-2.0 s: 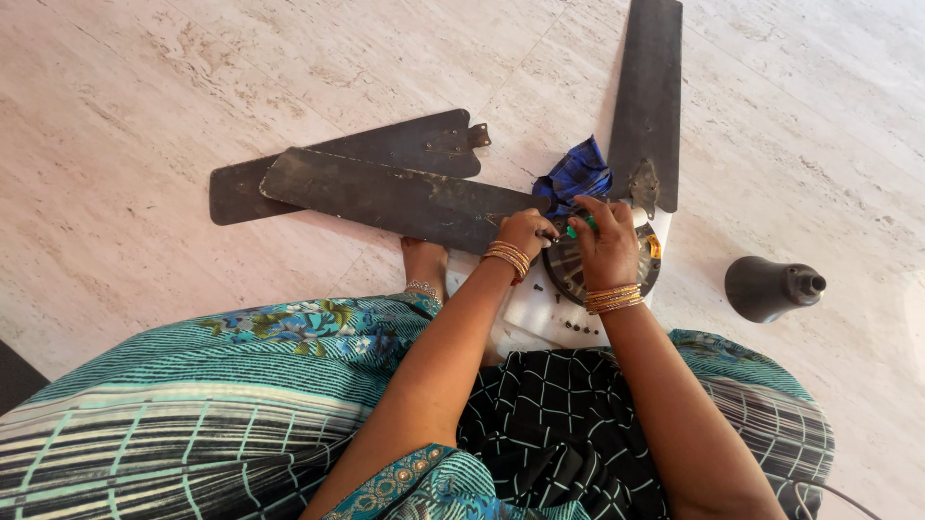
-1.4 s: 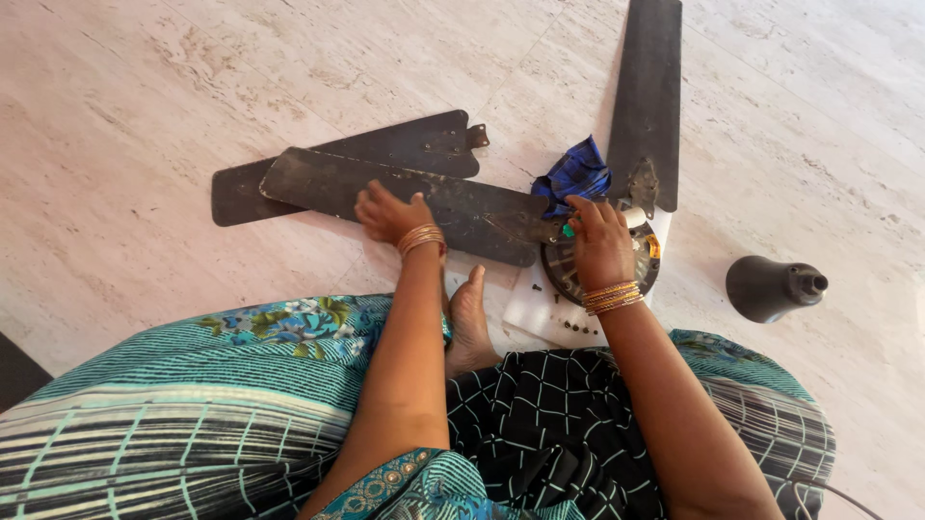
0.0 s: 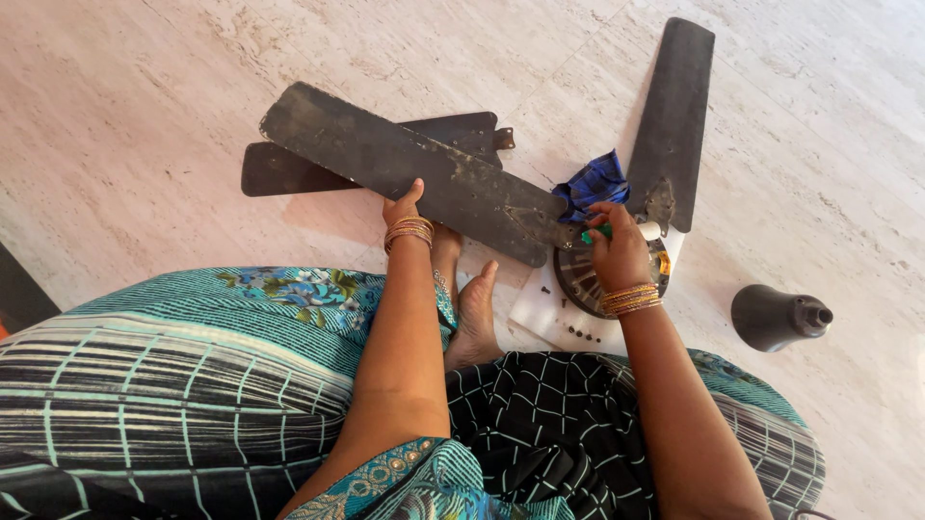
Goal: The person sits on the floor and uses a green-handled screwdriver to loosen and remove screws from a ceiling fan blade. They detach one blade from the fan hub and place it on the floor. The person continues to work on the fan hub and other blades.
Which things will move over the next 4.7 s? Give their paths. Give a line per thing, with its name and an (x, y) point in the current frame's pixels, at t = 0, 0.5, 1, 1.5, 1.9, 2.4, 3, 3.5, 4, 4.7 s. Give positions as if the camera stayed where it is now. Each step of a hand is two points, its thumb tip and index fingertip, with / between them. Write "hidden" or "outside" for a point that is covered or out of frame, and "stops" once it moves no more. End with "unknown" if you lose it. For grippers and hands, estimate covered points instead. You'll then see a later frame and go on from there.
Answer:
green-handled screwdriver: (591, 235) (587, 233) (584, 231) (584, 234) (583, 231) (583, 230) (585, 223) (612, 214) (599, 220) (598, 217)
right hand: (596, 233)/(597, 213) (584, 225)/(595, 224) (588, 231)/(588, 216) (589, 232)/(593, 201) (587, 226)/(588, 214) (586, 221)/(589, 207) (587, 223)/(591, 210) (612, 204)/(625, 197) (596, 212)/(608, 205) (593, 210)/(605, 204)

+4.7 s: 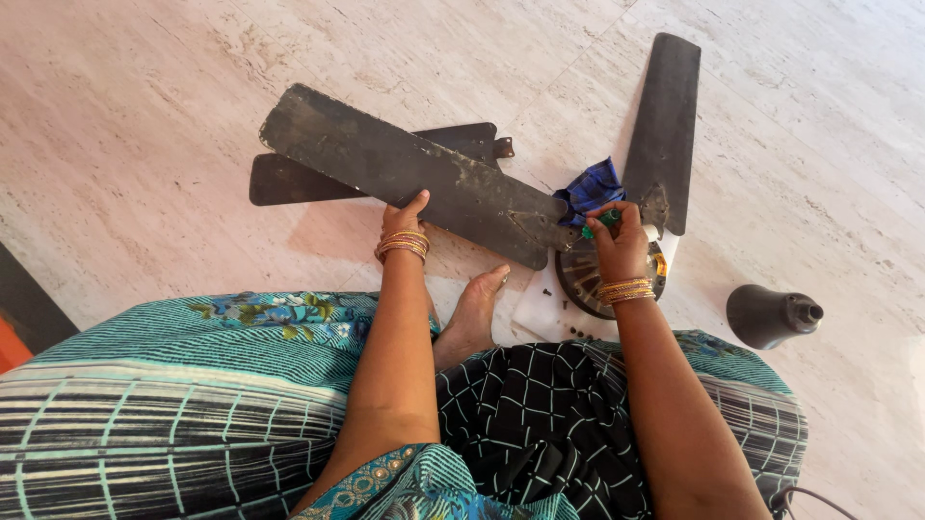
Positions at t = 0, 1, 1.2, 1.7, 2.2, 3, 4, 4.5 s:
left hand: (428, 191)/(418, 192) (426, 193)/(412, 186) (425, 194)/(409, 184) (425, 196)/(408, 184) stops
right hand: (591, 219)/(603, 212) (591, 218)/(593, 203) (583, 224)/(584, 205) (594, 224)/(594, 201) (589, 225)/(594, 201) (593, 230)/(589, 205) stops

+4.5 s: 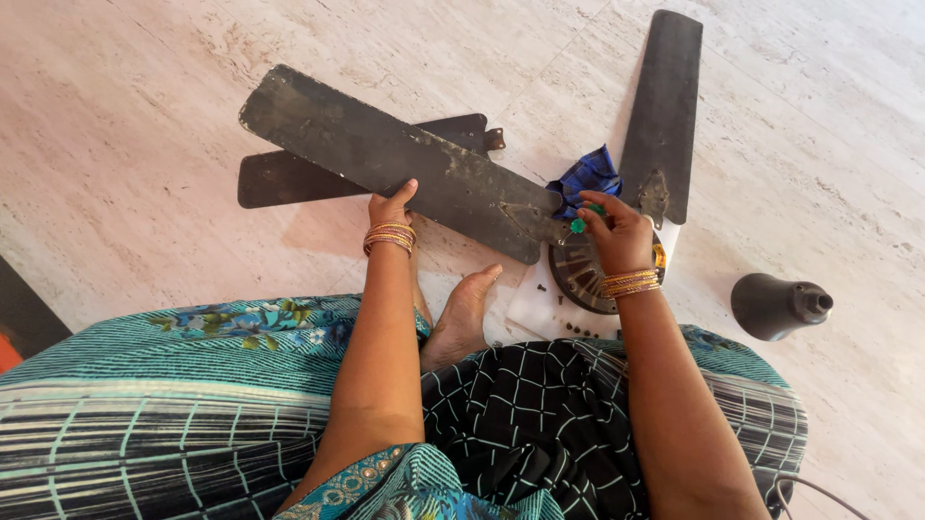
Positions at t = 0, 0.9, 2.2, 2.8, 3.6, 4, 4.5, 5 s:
worn dark fan blade: (399, 162) (398, 164) (400, 169) (398, 168) (403, 181) (406, 193) (412, 201) (421, 201)
left hand: (417, 183)/(399, 171) (415, 185)/(399, 173) (414, 187)/(397, 176) (413, 186)/(396, 175) (410, 197)/(392, 191) (408, 205)/(396, 198) (408, 215)/(401, 233) (575, 223)/(570, 194)
right hand: (582, 210)/(585, 191) (594, 220)/(585, 199) (589, 218)/(580, 209) (571, 212)/(598, 190) (584, 209)/(587, 197) (580, 208)/(597, 202) (581, 218)/(583, 209) (587, 209)/(584, 201)

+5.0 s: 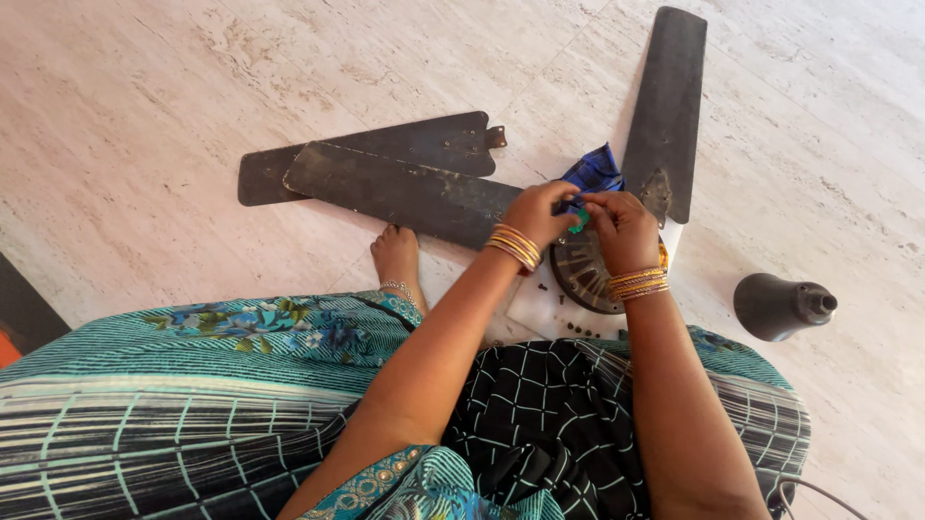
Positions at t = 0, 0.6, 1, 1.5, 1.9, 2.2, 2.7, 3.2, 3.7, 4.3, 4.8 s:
left hand: (578, 220)/(573, 191) (585, 227)/(580, 211) stops
right hand: (589, 206)/(587, 198) (585, 218)/(580, 198) (575, 216)/(580, 196) (579, 215)/(584, 205) (580, 218)/(580, 207) (580, 221)/(586, 192) (584, 216)/(579, 197) (571, 220)/(580, 206) (570, 216)/(590, 211) (574, 223)/(581, 197) (578, 219)/(578, 204)

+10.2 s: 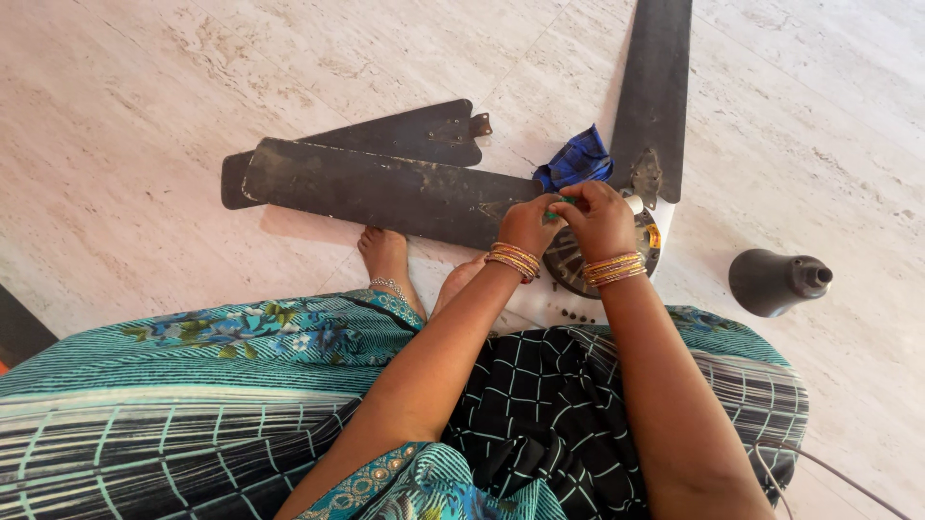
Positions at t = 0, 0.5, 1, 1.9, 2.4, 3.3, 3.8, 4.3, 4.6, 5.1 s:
green-handled screwdriver: (555, 211) (557, 207) (555, 209) (490, 131) (474, 120) (326, 210) (336, 199) stops
small dark screw: (554, 286) (554, 286) (554, 286) hidden hidden (556, 207) (560, 198) hidden hidden hidden
left hand: (565, 218)/(560, 199) (567, 218)/(557, 201) (560, 216)/(556, 196) (509, 136)/(498, 134) (490, 121)/(483, 117) (344, 198)/(332, 212) (358, 191)/(349, 199) stops
right hand: (554, 205)/(567, 196) (564, 211)/(557, 186) (556, 208)/(564, 198) (550, 276)/(552, 276) (566, 292)/(569, 293) (564, 210)/(562, 201) (570, 200)/(568, 195) (599, 176)/(603, 177) (619, 179)/(623, 184) (612, 185)/(613, 184)

